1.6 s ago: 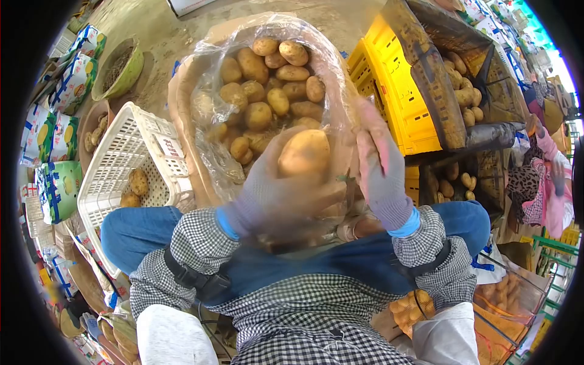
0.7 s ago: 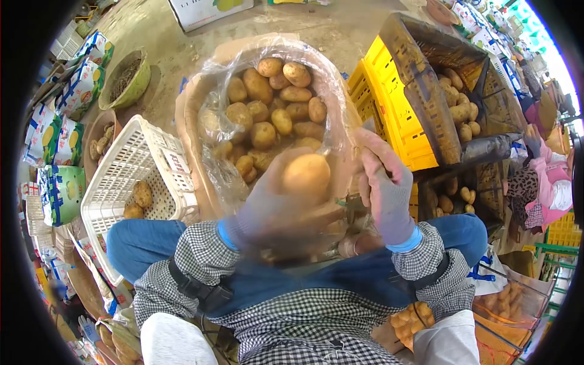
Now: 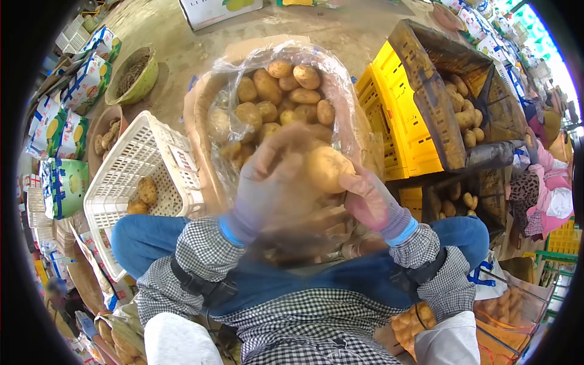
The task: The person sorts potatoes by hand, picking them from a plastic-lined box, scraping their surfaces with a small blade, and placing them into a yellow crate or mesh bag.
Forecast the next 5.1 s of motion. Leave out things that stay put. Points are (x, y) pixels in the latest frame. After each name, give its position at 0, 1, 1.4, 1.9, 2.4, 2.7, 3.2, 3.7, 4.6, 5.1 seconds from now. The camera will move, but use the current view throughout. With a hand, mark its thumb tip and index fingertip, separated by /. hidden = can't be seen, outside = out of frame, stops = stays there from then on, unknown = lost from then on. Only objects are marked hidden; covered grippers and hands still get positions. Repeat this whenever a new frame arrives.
oval yellow potato: (328, 170) (323, 178) (333, 181) hidden hidden hidden hidden hidden hidden hidden
small round potato: hidden hidden hidden hidden (305, 164) (305, 175) (537, 229) hidden hidden hidden
long slender potato: (289, 119) (289, 119) (289, 119) (289, 119) (289, 119) (289, 119) hidden hidden hidden (312, 155)
small blade with green strap: hidden hidden hidden hidden hidden hidden hidden hidden (401, 151) (360, 166)
left hand: (304, 161)/(300, 125) (324, 207)/(315, 149) (302, 185)/(306, 152) (264, 167)/(256, 154) (311, 184)/(317, 147) (297, 172)/(302, 147) (240, 129)/(244, 113) (244, 137)/(249, 131) (307, 131)/(301, 114) (295, 142)/(314, 133)
right hand: (347, 175)/(322, 154) (325, 210)/(332, 150) (330, 209)/(341, 149) (474, 236)/(476, 233) (520, 189)/(509, 163) (323, 169)/(308, 154) (545, 250)/(543, 211) unknown

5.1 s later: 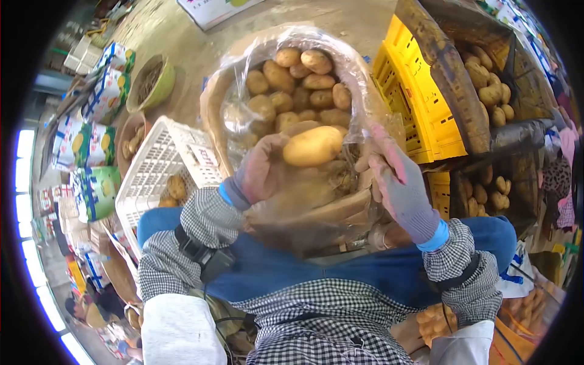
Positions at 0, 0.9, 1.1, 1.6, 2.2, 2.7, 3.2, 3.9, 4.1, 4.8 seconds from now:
long slender potato: (312, 147) (302, 177) (298, 180) (300, 174) (304, 176) (311, 180) (504, 92) hidden hidden hidden
large oblong potato: hidden hidden hidden hidden hidden hidden hidden (317, 183) (311, 162) (300, 175)
small blade with green strap: (363, 155) hidden hidden hidden hidden hidden (475, 116) (490, 186) (503, 168) hidden
left hand: (290, 135)/(314, 123) (308, 201)/(310, 154) (307, 200)/(308, 156) (284, 175)/(296, 147) (299, 200)/(299, 149) (306, 201)/(304, 154) (274, 142)/(275, 135) (315, 182)/(323, 181) (297, 152)/(319, 153) (276, 161)/(288, 151)
right hand: (375, 163)/(370, 127) (322, 200)/(319, 153) (318, 204)/(315, 156) (325, 192)/(323, 149) (332, 182)/(323, 158) (323, 207)/(329, 150) (515, 103)/(505, 91) (507, 180)/(508, 183) (537, 151)/(538, 134) (305, 200)/(313, 147)

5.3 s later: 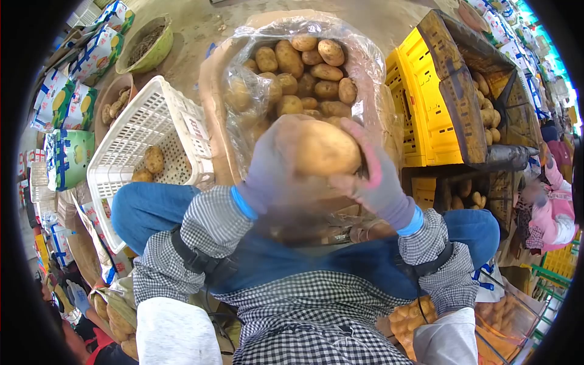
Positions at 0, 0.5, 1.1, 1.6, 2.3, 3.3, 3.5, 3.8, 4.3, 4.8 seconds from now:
medium oval potato: hidden hidden hidden hidden hidden hidden (305, 153) (348, 155) (328, 148) (332, 159)
left hand: (314, 138)/(314, 118) (287, 123)/(306, 115) (340, 160)/(323, 108) (335, 168)/(312, 103) (334, 163)/(323, 113) (276, 190)/(267, 178) (302, 162)/(294, 159) (330, 143)/(345, 151) (338, 158)/(325, 118) (343, 173)/(333, 123)
right hand: (330, 180)/(347, 123) (334, 163)/(333, 131) (331, 197)/(342, 120) (365, 161)/(330, 135) (343, 174)/(352, 117) (504, 194)/(503, 187) (510, 165)/(511, 145) (361, 165)/(362, 128) (355, 140)/(342, 128) (351, 154)/(335, 135)

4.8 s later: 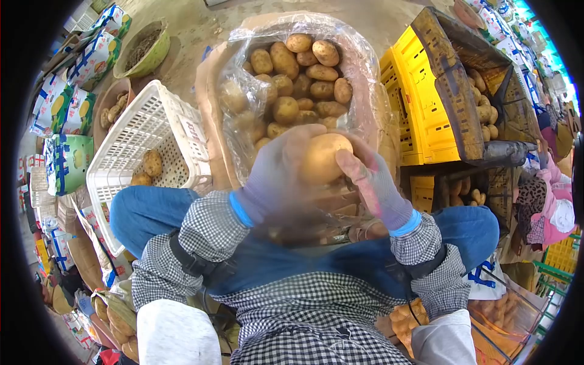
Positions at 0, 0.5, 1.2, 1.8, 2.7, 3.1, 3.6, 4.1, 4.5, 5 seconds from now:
medium oval potato: (325, 158) (322, 150) (329, 151) (329, 151) (499, 101) hidden hidden hidden hidden hidden
large round blemished potato: (285, 109) (285, 109) (285, 109) (285, 109) (285, 109) (285, 109) (303, 121) (325, 135) (327, 146) (323, 157)
small blade with green strap: hidden hidden hidden hidden (466, 140) (474, 161) (459, 154) hidden hidden hidden
left hand: (336, 171)/(325, 123) (320, 158)/(319, 124) (331, 163)/(331, 123) (310, 134)/(327, 123) (303, 142)/(304, 124) (277, 186)/(276, 177) (290, 115)/(300, 102) (352, 174)/(342, 99) (320, 176)/(320, 118) (318, 138)/(343, 132)
right hand: (344, 153)/(328, 134) (327, 181)/(340, 124) (326, 182)/(343, 123) (330, 185)/(347, 122) (505, 119)/(489, 100) (500, 148)/(487, 126) (474, 141)/(462, 125) (378, 139)/(348, 130) (347, 175)/(350, 122) (334, 179)/(352, 129)

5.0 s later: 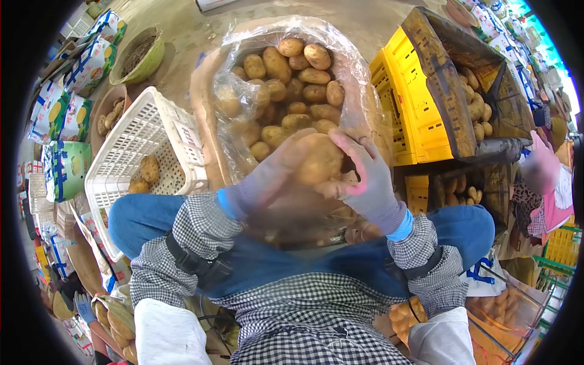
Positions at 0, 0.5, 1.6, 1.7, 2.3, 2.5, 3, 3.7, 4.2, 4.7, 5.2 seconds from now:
large round blemished potato: (316, 160) (310, 150) (312, 152) (312, 153) (310, 155) (311, 154) (309, 145) (309, 150) (300, 152) (299, 154) (304, 157)
left hand: (306, 141)/(331, 134) (305, 138)/(319, 123) (313, 143)/(330, 131) (313, 142)/(329, 131) (310, 137)/(327, 128) (309, 136)/(326, 126) (298, 125)/(330, 120) (288, 126)/(323, 135) (277, 129)/(311, 140) (273, 132)/(314, 141) (276, 132)/(319, 139)
right hand: (324, 181)/(340, 131) (337, 168)/(331, 137) (334, 169)/(329, 137) (339, 163)/(335, 132) (331, 165)/(326, 141) (336, 156)/(332, 132) (337, 157)/(333, 130) (327, 167)/(322, 137) (331, 163)/(330, 135) (332, 162)/(332, 132) (330, 155)/(331, 125)

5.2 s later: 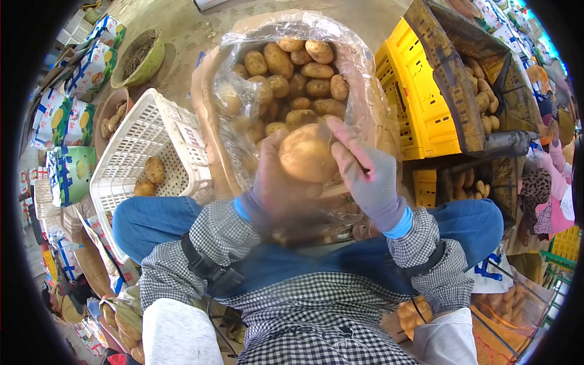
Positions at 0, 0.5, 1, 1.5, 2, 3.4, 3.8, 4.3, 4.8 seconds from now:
large round blemished potato: (308, 153) (302, 147) (256, 104) hidden hidden hidden hidden hidden hidden
very large long potato: hidden hidden hidden hidden hidden (310, 137) (338, 152) (343, 159) (337, 155)
left hand: (278, 130)/(322, 136) (283, 130)/(315, 133) (236, 92)/(252, 90) unknown
right hand: (334, 153)/(333, 122) (338, 153)/(337, 124) (338, 118)/(328, 99) (336, 106)/(331, 77) (358, 94)/(346, 81) (410, 152)/(407, 133) (343, 174)/(346, 130) (351, 152)/(358, 124) (376, 129)/(376, 107)

